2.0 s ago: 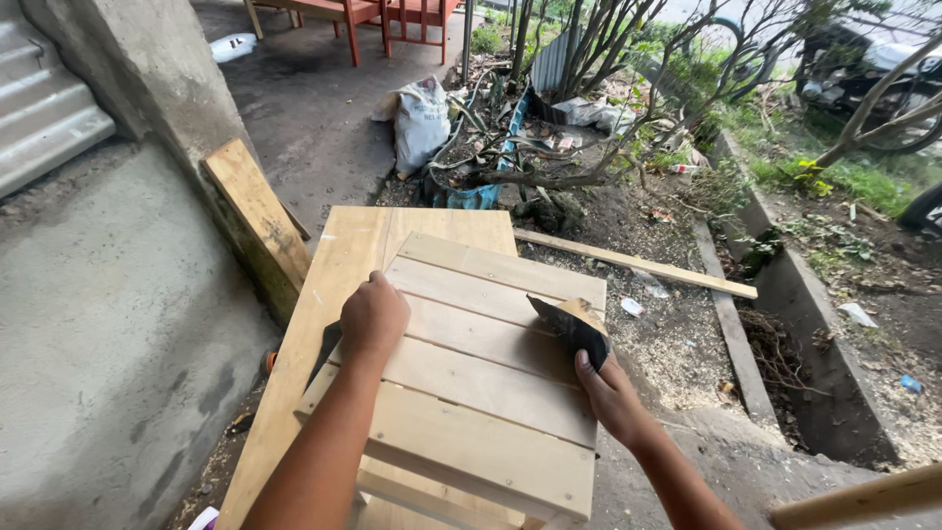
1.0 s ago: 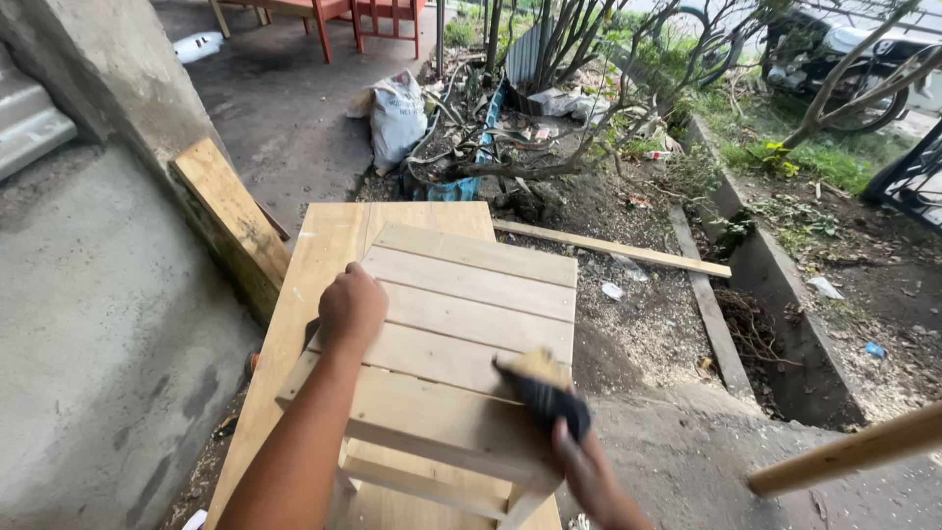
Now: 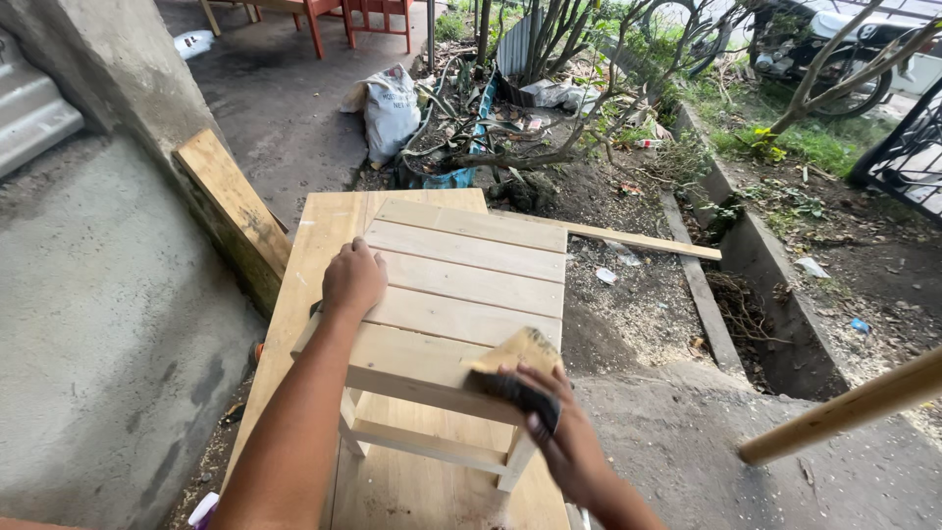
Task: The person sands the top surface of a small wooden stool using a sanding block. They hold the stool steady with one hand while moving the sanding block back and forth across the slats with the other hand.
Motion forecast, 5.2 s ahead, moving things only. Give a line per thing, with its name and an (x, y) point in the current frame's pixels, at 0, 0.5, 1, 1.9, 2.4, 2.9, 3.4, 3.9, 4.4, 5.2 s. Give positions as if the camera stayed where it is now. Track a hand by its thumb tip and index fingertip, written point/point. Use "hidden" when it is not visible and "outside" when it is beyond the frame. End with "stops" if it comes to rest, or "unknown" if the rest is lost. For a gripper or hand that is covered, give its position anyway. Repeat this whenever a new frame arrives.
tan and black sandpaper sheet: (518, 372) (492, 374) (570, 391) (440, 334) (423, 346) (458, 345) (433, 337) (396, 323) (392, 321) (323, 294)
left hand: (377, 256)/(357, 247) (430, 288)/(405, 252) (559, 392)/(566, 344) (472, 356)/(470, 334) (453, 367)/(451, 349) (485, 361)/(489, 355) (471, 367)/(471, 341) (425, 349)/(404, 319) (427, 344)/(424, 325) (329, 310)/(329, 295)
right hand: (527, 407)/(516, 374) (501, 414)/(479, 387) (590, 370)/(570, 368) (528, 306)/(511, 290) (520, 312)/(504, 289) (517, 307)/(501, 285) (484, 345)/(485, 313) (487, 342)/(493, 303) (514, 312)/(511, 278) (537, 317)/(535, 286)

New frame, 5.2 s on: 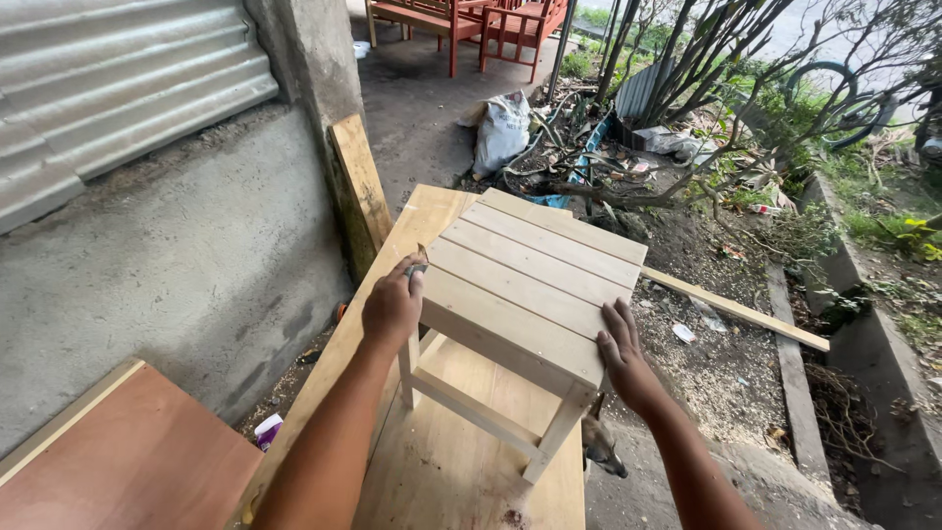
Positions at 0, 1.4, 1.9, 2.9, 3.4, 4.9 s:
tan and black sandpaper sheet: (417, 262) (420, 279) (412, 277) (473, 299) (491, 306) (490, 307)
left hand: (418, 276)/(420, 265) (455, 300)/(454, 276) (441, 297)/(434, 291) (502, 324)/(495, 320) (523, 331)/(530, 318) (528, 336)/(535, 320)

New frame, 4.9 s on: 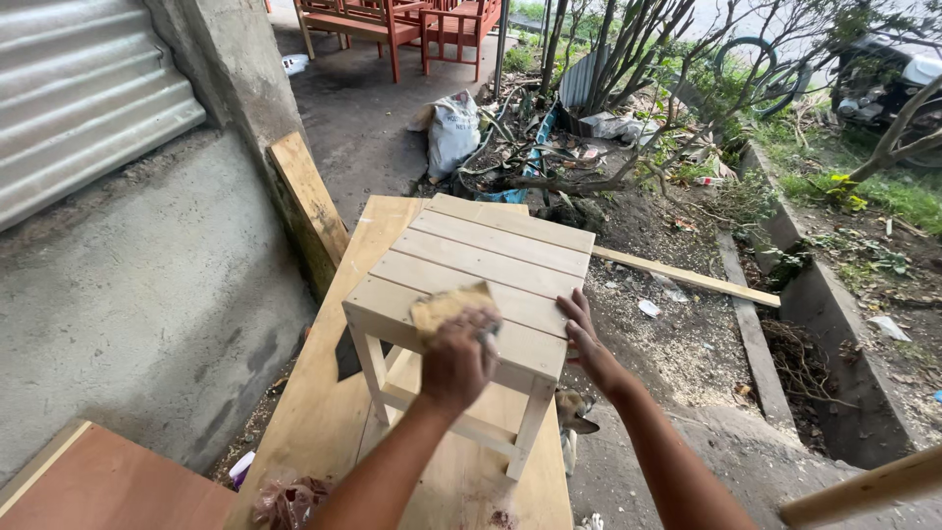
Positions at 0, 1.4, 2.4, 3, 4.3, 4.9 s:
tan and black sandpaper sheet: (453, 312) (527, 332) (437, 315) (393, 299) (487, 323) (428, 301)
left hand: (493, 335)/(499, 318) (566, 355)/(562, 342) (467, 337)/(471, 322) (427, 312)/(430, 290) (533, 353)/(531, 321) (468, 323)/(456, 292)

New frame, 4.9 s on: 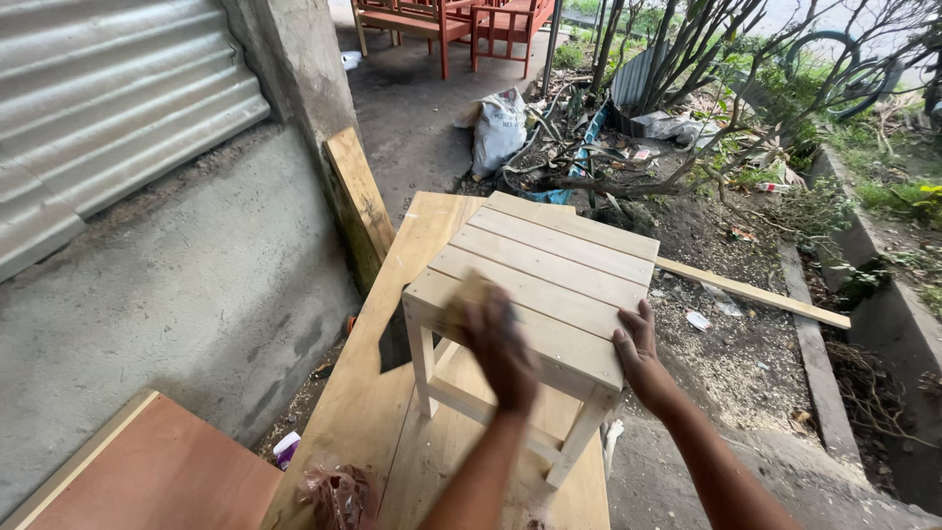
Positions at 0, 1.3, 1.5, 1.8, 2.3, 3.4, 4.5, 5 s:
small slatted wooden stool: (537, 294) (532, 317) (522, 321) (513, 324) (505, 333) (483, 310) (496, 318) (520, 326)
tan and black sandpaper sheet: (474, 302) (414, 278) (392, 260) (466, 329) (446, 281) (390, 317) (380, 299) (427, 271)
left hand: (512, 327)/(503, 294) (440, 287)/(441, 277) (425, 266)/(423, 247) (497, 359)/(500, 324) (488, 296)/(485, 270) (413, 329)/(424, 315) (402, 306)/(370, 291) (462, 292)/(463, 270)
right hand: (619, 331)/(621, 311) (600, 342)/(591, 355) (537, 371)/(519, 388) (662, 330)/(692, 327) (563, 324)/(582, 291) (547, 297)/(568, 313) (601, 290)/(577, 303) (589, 377)/(563, 374)

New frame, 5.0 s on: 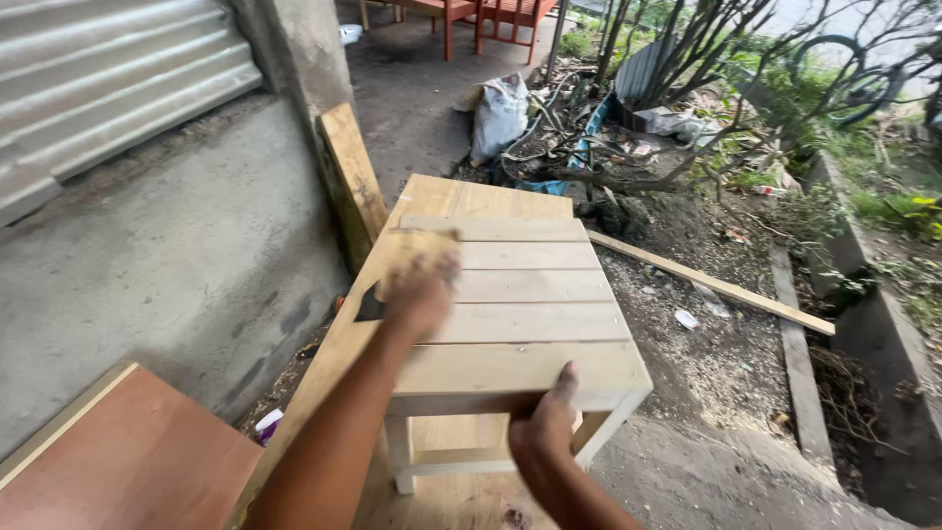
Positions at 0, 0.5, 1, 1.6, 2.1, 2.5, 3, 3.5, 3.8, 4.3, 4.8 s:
small slatted wooden stool: (508, 317) (483, 322) (476, 308) (483, 311) (482, 310) (484, 310) (485, 311) (491, 313) (494, 311) (495, 315) (491, 308)
tan and black sandpaper sheet: (417, 256) (355, 318) (336, 329) (350, 310) (383, 302) (483, 326) (512, 333) (527, 329) (358, 289) (359, 283) (370, 295)
left hand: (451, 279)/(453, 257) (386, 341)/(380, 312) (375, 348)/(376, 324) (376, 328)/(395, 294) (400, 315)/(409, 296) (488, 353)/(499, 323) (511, 357)/(518, 329) (533, 385)/(534, 340) (372, 299)/(359, 273) (376, 305)/(377, 274) (413, 321)/(404, 290)
right hand: (574, 371)/(548, 366) (566, 382)/(543, 405) (574, 314)/(553, 323) (575, 326)/(557, 331) (573, 323)/(554, 328) (576, 326)/(559, 329) (587, 325)/(561, 331) (598, 330)/(572, 338) (592, 322)/(571, 332) (591, 324)/(572, 330) (588, 318)/(564, 324)

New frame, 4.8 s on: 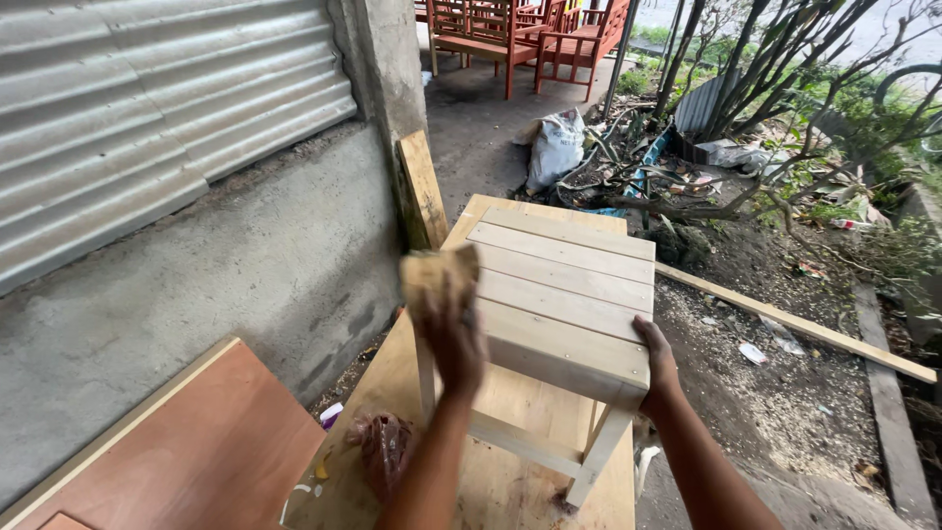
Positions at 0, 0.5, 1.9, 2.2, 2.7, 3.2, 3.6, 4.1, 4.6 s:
small slatted wooden stool: (545, 306) (540, 311) (537, 304) (540, 304) (530, 308) stops
tan and black sandpaper sheet: (440, 278) (528, 306) (551, 333) (596, 341) (615, 349) (604, 352) (604, 354) (599, 347) (582, 344)
left hand: (475, 305)/(469, 275) (530, 331)/(540, 302) (552, 387)/(574, 368) (616, 404)/(636, 380) (642, 415)/(658, 390) (630, 410)/(643, 389) (629, 411)/(645, 391) (627, 402)/(644, 381) (602, 397)/(623, 379)
right hand: (639, 317)/(616, 326) (643, 328)/(619, 334) (642, 324)/(618, 328) (646, 324)/(618, 331) (643, 331)/(609, 334) (632, 339)/(604, 339) (623, 341)/(600, 344) (627, 344)/(611, 340) (631, 350)/(612, 347)

